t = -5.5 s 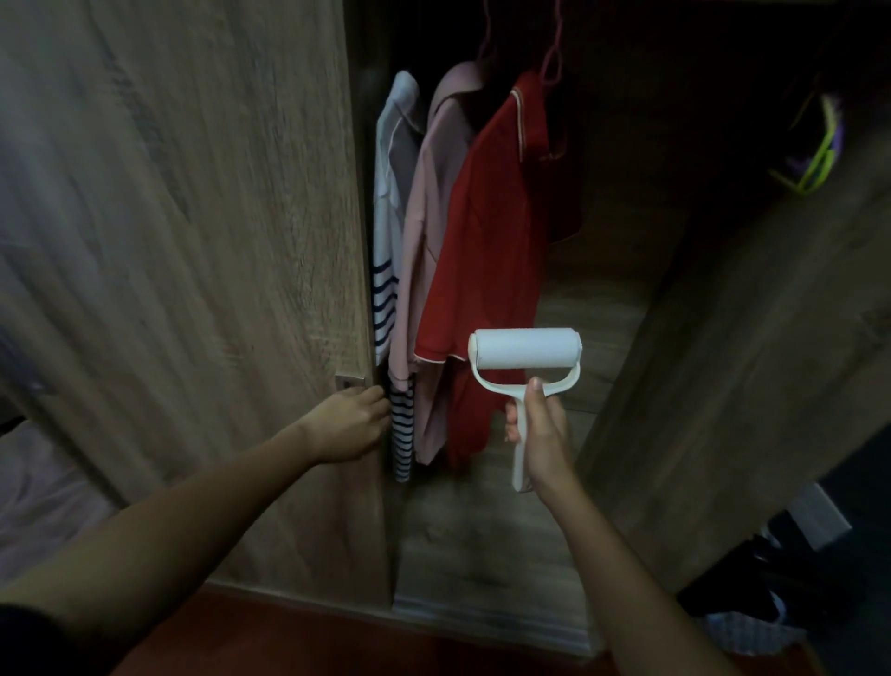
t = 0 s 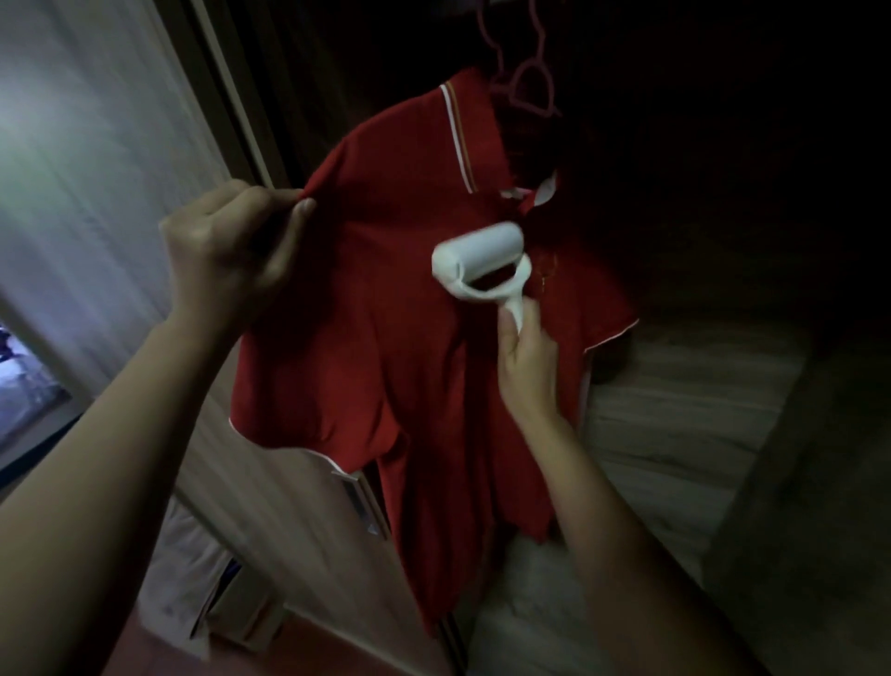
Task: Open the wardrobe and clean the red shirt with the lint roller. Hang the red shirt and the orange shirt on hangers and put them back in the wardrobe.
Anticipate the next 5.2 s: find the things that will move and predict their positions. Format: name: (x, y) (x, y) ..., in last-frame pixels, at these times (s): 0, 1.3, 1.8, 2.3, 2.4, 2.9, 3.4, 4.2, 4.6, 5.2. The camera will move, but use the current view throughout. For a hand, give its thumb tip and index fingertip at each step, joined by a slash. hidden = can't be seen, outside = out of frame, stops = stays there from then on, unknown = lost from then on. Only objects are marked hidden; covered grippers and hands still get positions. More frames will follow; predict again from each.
white lint roller: (483, 265) (480, 326) (445, 428) (512, 469) (539, 470) outside hidden hidden hidden hidden
red polo shirt with white trim: hidden hidden hidden (454, 407) (460, 445) (390, 30) stops
right hand: (497, 341)/(498, 343) (500, 355)/(496, 362) (462, 462)/(464, 463) (532, 498)/(535, 496) (568, 508)/(573, 505) outside unknown

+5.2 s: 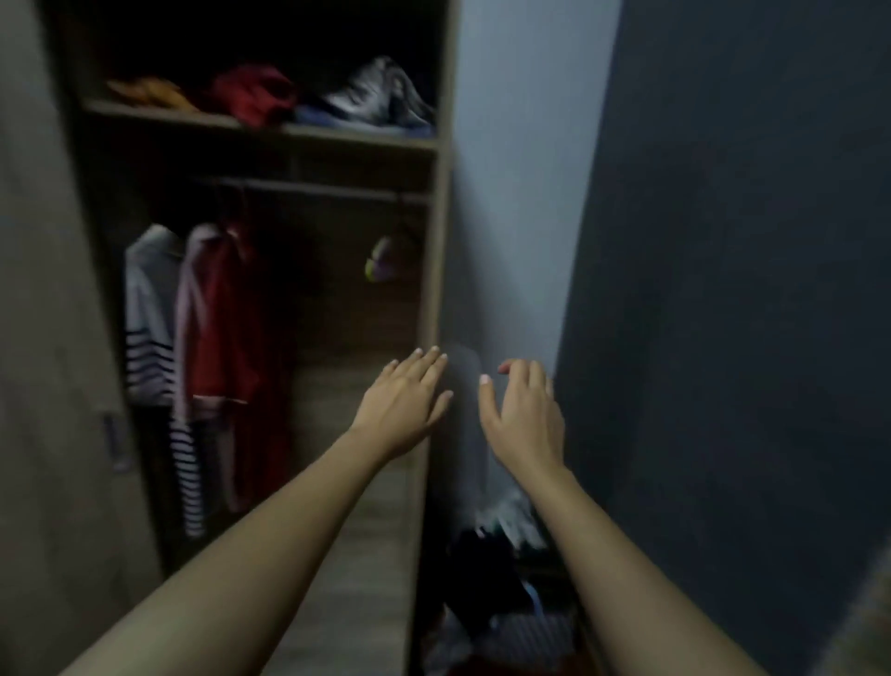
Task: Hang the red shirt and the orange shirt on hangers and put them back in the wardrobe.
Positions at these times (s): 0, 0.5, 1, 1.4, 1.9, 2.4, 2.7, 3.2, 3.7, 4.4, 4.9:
red polo shirt with yellow trim: (253, 93) (253, 93) (253, 93) (232, 104) (232, 104) (230, 103) (227, 96) (284, 108) (316, 120) (390, 250) (341, 295)
left hand: (440, 383)/(434, 342) (220, 210)/(215, 176) (199, 126)/(178, 77) (210, 135)/(188, 91) (214, 137)/(190, 93) (209, 136)/(182, 76) (201, 136)/(179, 70) (228, 136)/(202, 48) (362, 146)/(379, 119) (296, 154)/(307, 147) (297, 176)/(309, 174)
right hand: (475, 372)/(491, 368) (236, 196)/(258, 193) (220, 95)/(241, 48) (226, 98)/(241, 73) (219, 114)/(244, 88) (225, 129)/(238, 95) (251, 112)/(243, 94) (306, 98)/(298, 73) (374, 135)/(377, 100) (371, 175)/(388, 159) (324, 214)/(342, 178)

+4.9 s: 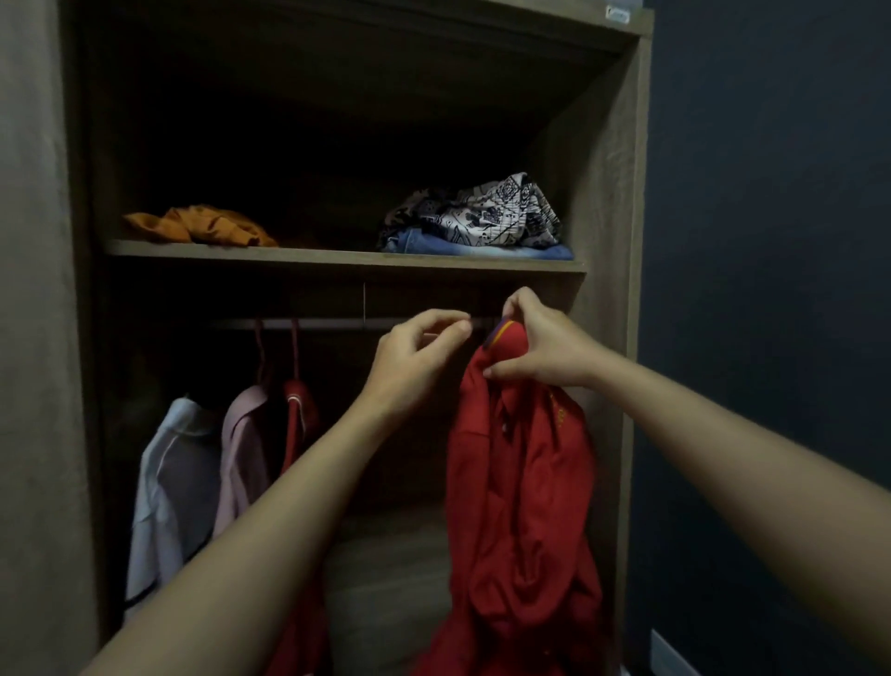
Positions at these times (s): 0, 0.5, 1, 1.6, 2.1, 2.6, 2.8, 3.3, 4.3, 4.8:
red polo shirt with yellow trim: (522, 502) (504, 522) (456, 536) (423, 557) (428, 617) (472, 630) (485, 617) (524, 563) (463, 556) (438, 554)
lime green hanger: (490, 405) (490, 405) (490, 405) (490, 405) (490, 405) (490, 405) (490, 405) (495, 411) (389, 368) (281, 438)
left hand: (469, 331)/(478, 324) (470, 351)/(468, 360) (441, 349)/(438, 360) (295, 354)/(311, 369) (350, 478)/(357, 454) (347, 450)/(365, 436) (384, 461)/(410, 427) (496, 381)/(483, 398) (377, 373)/(369, 379) (179, 502)/(183, 502)
right hand: (484, 376)/(508, 322) (453, 393)/(481, 320) (439, 459)/(476, 402) (465, 433)/(483, 422) (527, 459)/(518, 455) (572, 466)/(531, 473) (562, 449)/(521, 450) (534, 445)/(500, 431) (479, 428)/(457, 409) (445, 408)/(429, 387)

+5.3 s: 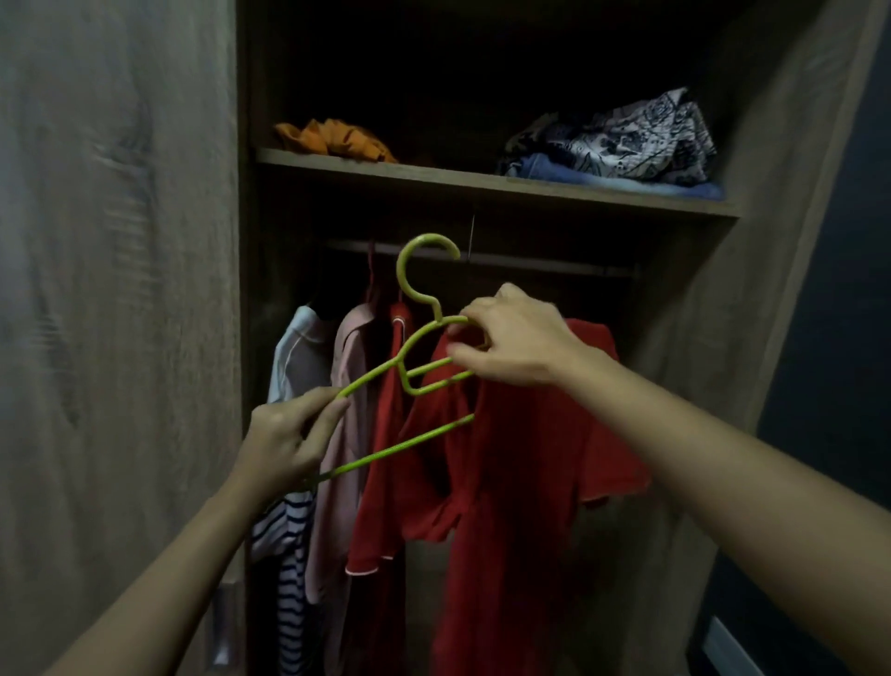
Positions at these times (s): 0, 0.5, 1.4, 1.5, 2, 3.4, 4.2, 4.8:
red polo shirt with white trim: (379, 488) (379, 488) (379, 488) (379, 488) (379, 488) (379, 488) (407, 422) (385, 420)
red polo shirt with yellow trim: (515, 474) (593, 535) (531, 558) (512, 557) (486, 570) (446, 515) (484, 426) (470, 479)
lime green hanger: (425, 374) (474, 352) (541, 383) (548, 402) (517, 400) (513, 332) (496, 281) hidden
left hand: (346, 394)/(353, 395) (507, 521)/(495, 502) (356, 485)/(390, 432) (342, 467)/(377, 421) (416, 394)/(406, 366) (456, 361)/(442, 362) (410, 359)/(422, 329) (379, 225)/(378, 218)
right hand: (460, 336)/(461, 321) (500, 279)/(520, 292) (581, 322)/(591, 353) (589, 341)/(598, 369) (539, 347)/(548, 374) (475, 318)/(473, 335) (482, 298)/(475, 312) (473, 256)/(477, 243)

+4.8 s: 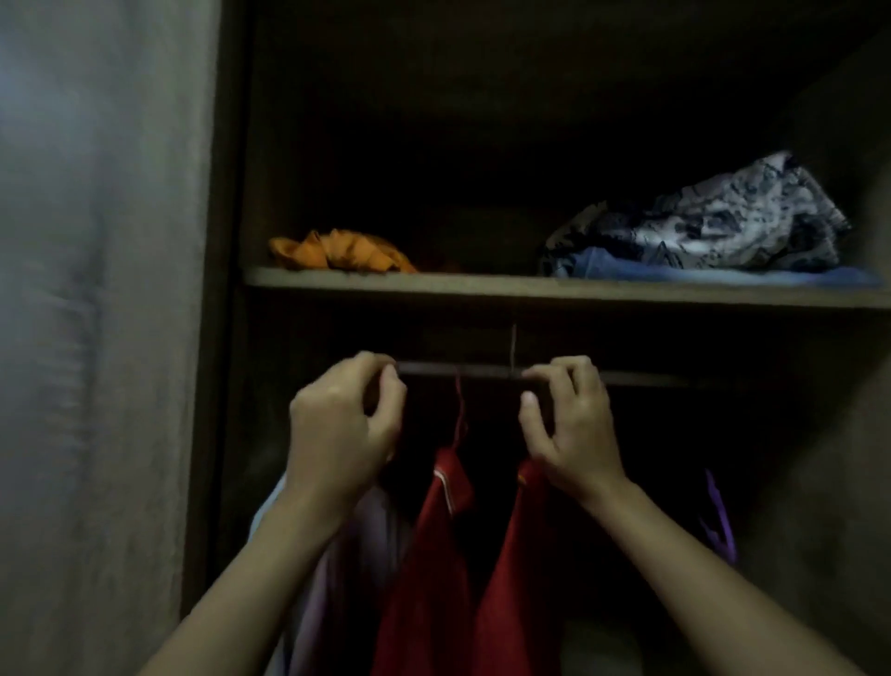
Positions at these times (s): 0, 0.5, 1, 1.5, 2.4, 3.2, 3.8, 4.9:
orange shirt: (341, 252) (367, 260) (372, 224) (473, 262) hidden hidden outside outside
purple hanger: (718, 518) (718, 518) (718, 518) (718, 518) (718, 518) (718, 518) hidden outside
left hand: (385, 357)/(387, 345) (370, 285)/(357, 254) (342, 194)/(322, 220) outside/(420, 46) outside (788, 556)/(730, 509) (731, 468)/(717, 479) outside
right hand: (521, 387)/(525, 368) (371, 288)/(357, 248) (410, 208)/(386, 203) (618, 48)/(553, 43) unknown

